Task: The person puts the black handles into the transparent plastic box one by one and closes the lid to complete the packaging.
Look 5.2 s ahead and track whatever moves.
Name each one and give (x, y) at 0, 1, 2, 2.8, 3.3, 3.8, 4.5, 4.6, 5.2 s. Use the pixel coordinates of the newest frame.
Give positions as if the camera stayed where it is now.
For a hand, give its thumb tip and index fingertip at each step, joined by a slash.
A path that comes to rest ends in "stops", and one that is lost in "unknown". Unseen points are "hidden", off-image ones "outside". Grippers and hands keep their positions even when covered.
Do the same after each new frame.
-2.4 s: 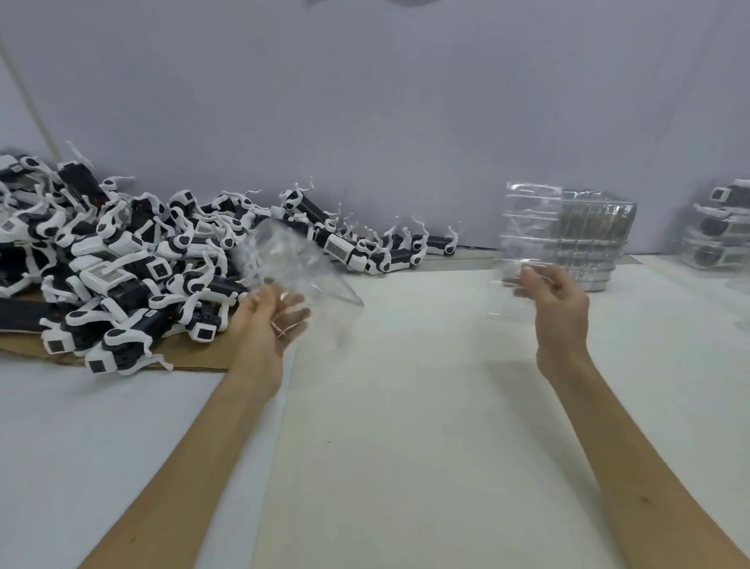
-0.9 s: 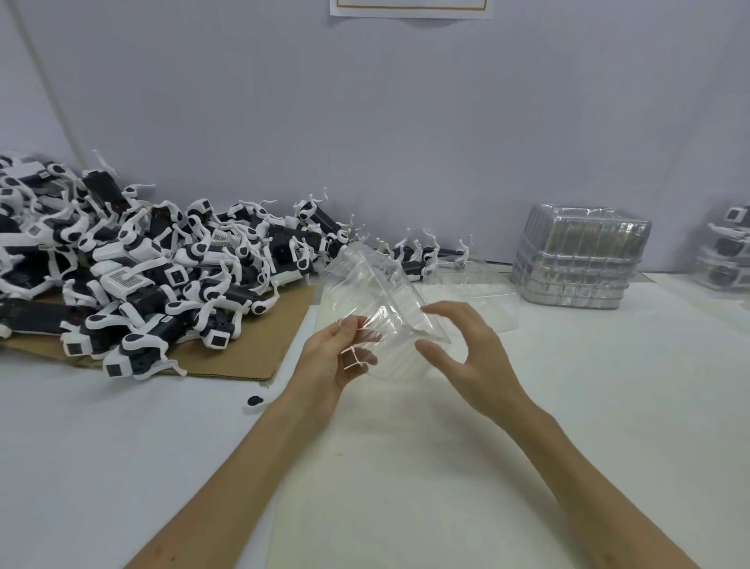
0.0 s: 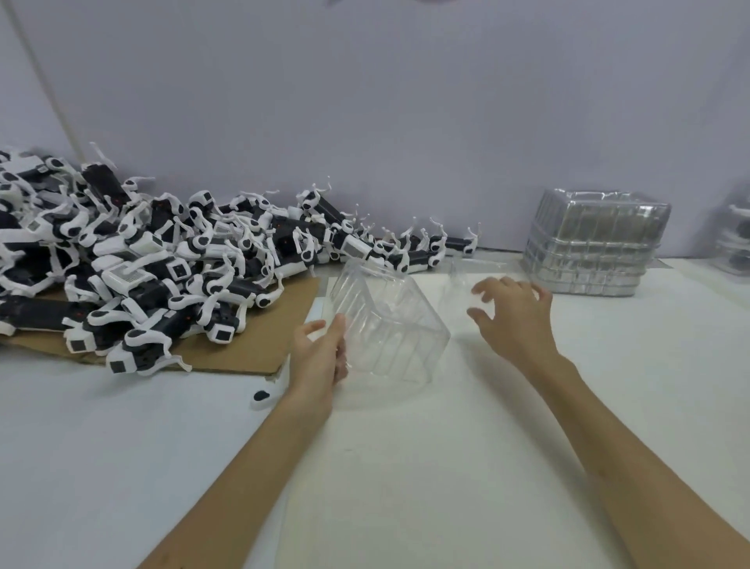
clear plastic box: (387, 325) (358, 332) (360, 316) (424, 375) stops
nested clear plastic boxes: (486, 287) (482, 303) (489, 274) stops
black and white robot dog toy: (225, 313) (225, 313) (225, 313) (221, 306) (258, 295) (314, 278) (412, 274) (433, 265) (439, 295)
black and white robot dog toy: hidden hidden hidden hidden (280, 328) (315, 315) stops
left hand: (341, 315)/(333, 323) (305, 322)/(310, 317) (304, 317)/(313, 322) (240, 313)/(202, 280) (280, 312)/(274, 314) (282, 286)/(288, 293) (357, 299)/(365, 301) (337, 291)/(346, 292) (371, 332)/(391, 314)
right hand: (472, 308)/(476, 291) (497, 337)/(472, 300) (416, 321)/(417, 302) (475, 319)/(462, 314) (478, 318)/(466, 311) (488, 297)/(476, 289) (444, 299)/(453, 263) (466, 285)/(469, 264) (475, 278)/(465, 306)

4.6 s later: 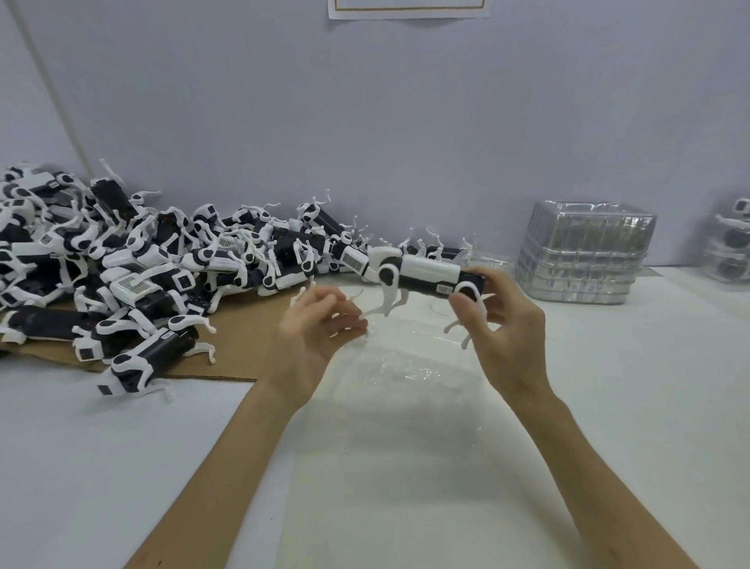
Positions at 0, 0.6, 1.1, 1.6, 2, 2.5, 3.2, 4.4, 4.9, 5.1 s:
clear plastic box: (416, 381) (416, 381) (426, 373) (426, 372) (422, 371) (430, 372) (417, 332) (404, 324) (407, 330) (411, 331)
black and white robot dog toy: (427, 276) (433, 304) (430, 327) (427, 333) (425, 338) (425, 343) (418, 322) (409, 313) stops
left hand: (336, 300)/(345, 301) (369, 340)/(388, 322) (365, 342)/(383, 314) (362, 344)/(391, 325) (367, 350)/(396, 349) (367, 345)/(392, 322) (374, 324)/(353, 290) (392, 347)/(348, 293) (386, 333)/(373, 326) (391, 337)/(372, 325)
right hand: (457, 294)/(460, 275) (467, 287)/(459, 315) (459, 304)/(462, 339) (450, 309)/(467, 354) (445, 314)/(458, 311) (458, 325)/(460, 324) (456, 306)/(466, 284) (452, 314)/(466, 287) (453, 310)/(463, 284) (452, 310)/(461, 283)

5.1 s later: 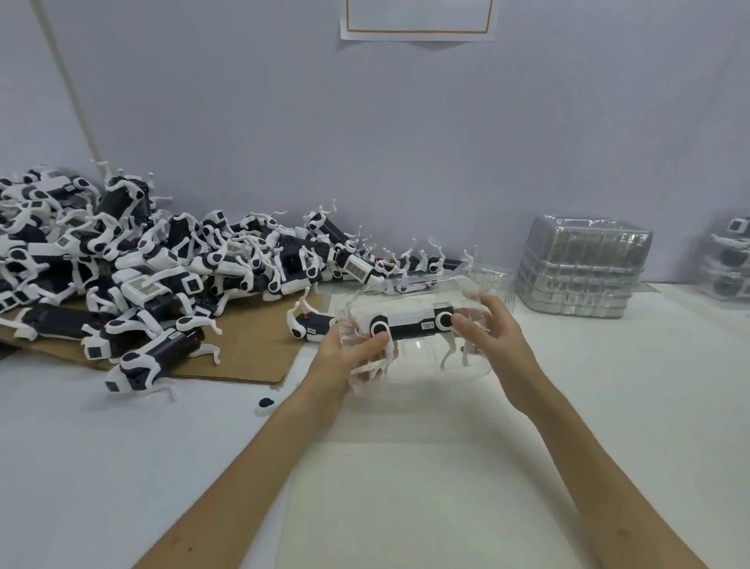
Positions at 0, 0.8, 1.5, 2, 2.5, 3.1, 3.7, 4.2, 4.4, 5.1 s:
clear plastic box: (414, 332) (397, 326) (409, 329) (403, 324) (428, 317) (382, 393) (387, 389) (397, 386) (397, 376) (404, 354)
black and white robot dog toy: (411, 324) (400, 319) (417, 322) (409, 320) (434, 308) (391, 375) (388, 370) (392, 372) (388, 365) (394, 343)
left hand: (393, 341)/(375, 330) (386, 333)/(364, 331) (412, 345)/(374, 322) (403, 342)/(365, 328) (407, 321)/(358, 309) (409, 354)/(377, 321) (388, 369)/(379, 327) (395, 373)/(380, 334) (392, 362)/(374, 325) (402, 339)/(365, 283)
right hand: (452, 316)/(461, 291) (451, 313)/(473, 290) (404, 341)/(423, 336) (406, 345)/(420, 341) (427, 328)/(441, 322) (399, 386)/(406, 374) (398, 385)/(408, 373) (397, 387)/(406, 374) (402, 366)/(406, 350) (416, 367)/(413, 337)

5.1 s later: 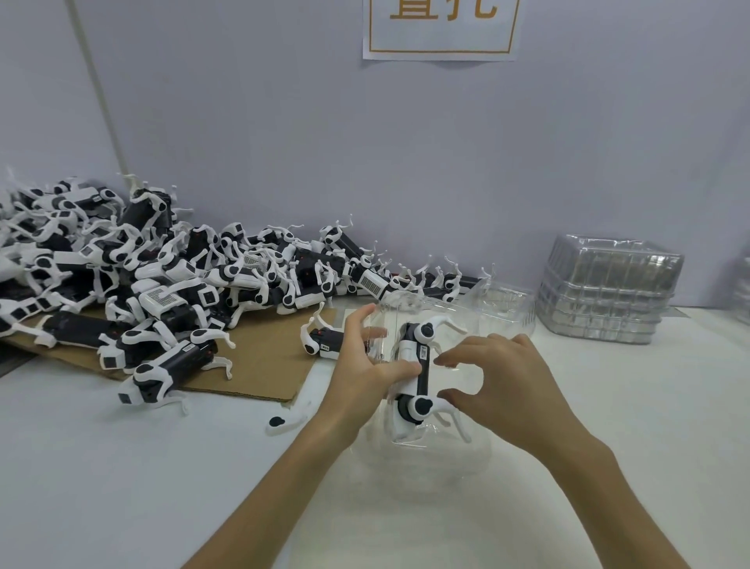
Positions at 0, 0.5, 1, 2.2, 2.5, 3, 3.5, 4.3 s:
clear plastic box: (424, 381) (435, 362) (439, 411) (507, 409) (559, 415) (641, 405) outside outside
nested clear plastic boxes: (499, 314) (499, 314) (499, 314) (499, 314) (499, 314) (499, 314) (499, 314) (402, 318)
black and white robot dog toy: (414, 370) (426, 353) (436, 390) (498, 386) (553, 391) (621, 380) outside outside
left hand: (420, 363)/(382, 302) (389, 308)/(373, 303) (394, 357)/(369, 331) (407, 371)/(413, 358) (400, 369)/(410, 359) (391, 368)/(406, 358) (395, 372)/(410, 362) (370, 328)/(388, 331)
right hand: (434, 392)/(431, 360) (449, 375)/(450, 352) (475, 347)/(468, 361) (425, 382)/(443, 379) (474, 362)/(485, 327) (516, 349)/(530, 343) (498, 349)/(508, 315) (456, 366)/(446, 346)

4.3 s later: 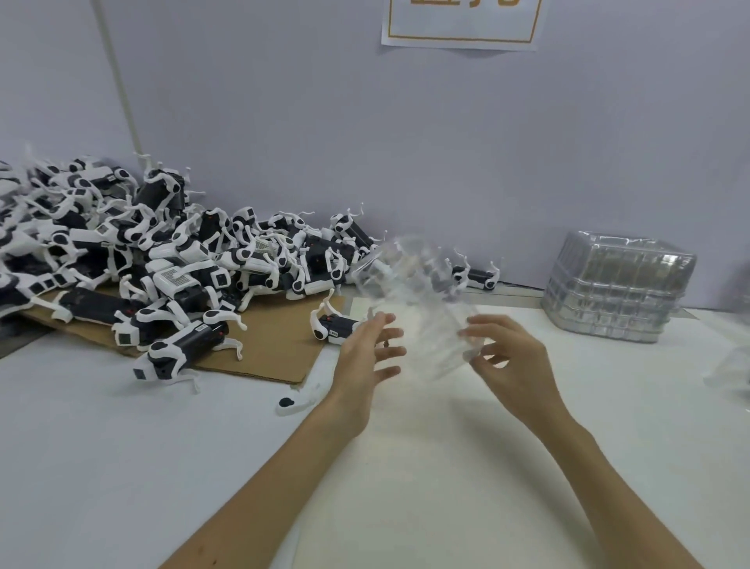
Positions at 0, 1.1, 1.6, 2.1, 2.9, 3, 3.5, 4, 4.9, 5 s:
nested clear plastic boxes: (416, 305) (425, 321) (421, 322) (418, 327) (433, 327) (434, 327) (429, 325) stops
left hand: (382, 314)/(399, 318) (421, 348)/(426, 345) (425, 347)/(423, 349) (429, 342)/(419, 354) (448, 342)/(425, 357) (448, 343)/(423, 358) (427, 344)/(441, 339) (428, 353)/(432, 351) (434, 341)/(424, 357) (428, 344)/(431, 351)
right hand: (465, 356)/(457, 336) (434, 355)/(447, 352) (433, 356)/(443, 355) (437, 354)/(442, 357) (471, 324)/(464, 340) (473, 320)/(468, 339) (457, 333)/(458, 344) (439, 349)/(445, 355) (451, 340)/(449, 351) (452, 340)/(450, 351)

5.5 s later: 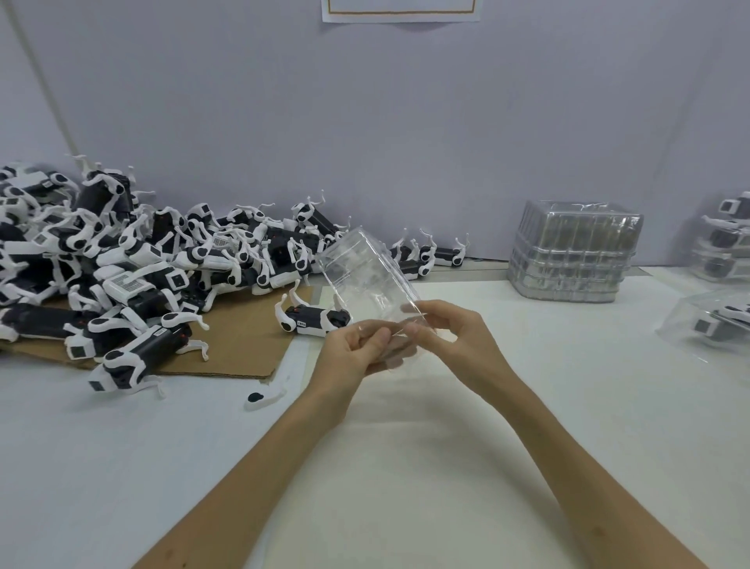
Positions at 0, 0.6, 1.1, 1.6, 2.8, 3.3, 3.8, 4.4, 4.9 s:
nested clear plastic boxes: (373, 293) (377, 283) (426, 258) (494, 320) (486, 286) (486, 286) (486, 286) hidden hidden
clear plastic box: hidden hidden (391, 323) (370, 329) (437, 320) (432, 380) (421, 379) stops
black and white robot dog toy: (313, 319) (313, 319) (313, 319) (313, 319) (315, 320) (321, 327) (345, 282) (433, 289) (419, 327)
left hand: (388, 331)/(402, 328) (382, 317)/(366, 339) (339, 300)/(357, 329) (319, 314)/(325, 332) (325, 318)/(319, 308) (335, 338)/(338, 316) (339, 284)/(345, 280) (357, 286)/(384, 282) (368, 341)/(380, 320)
right hand: (405, 325)/(401, 310) (400, 349)/(401, 326) (451, 287)/(458, 272) (497, 334)/(489, 303) (479, 292)/(478, 285) (465, 332)/(457, 333) (468, 297)/(464, 283) (462, 283)/(455, 277) (442, 306)/(435, 312)

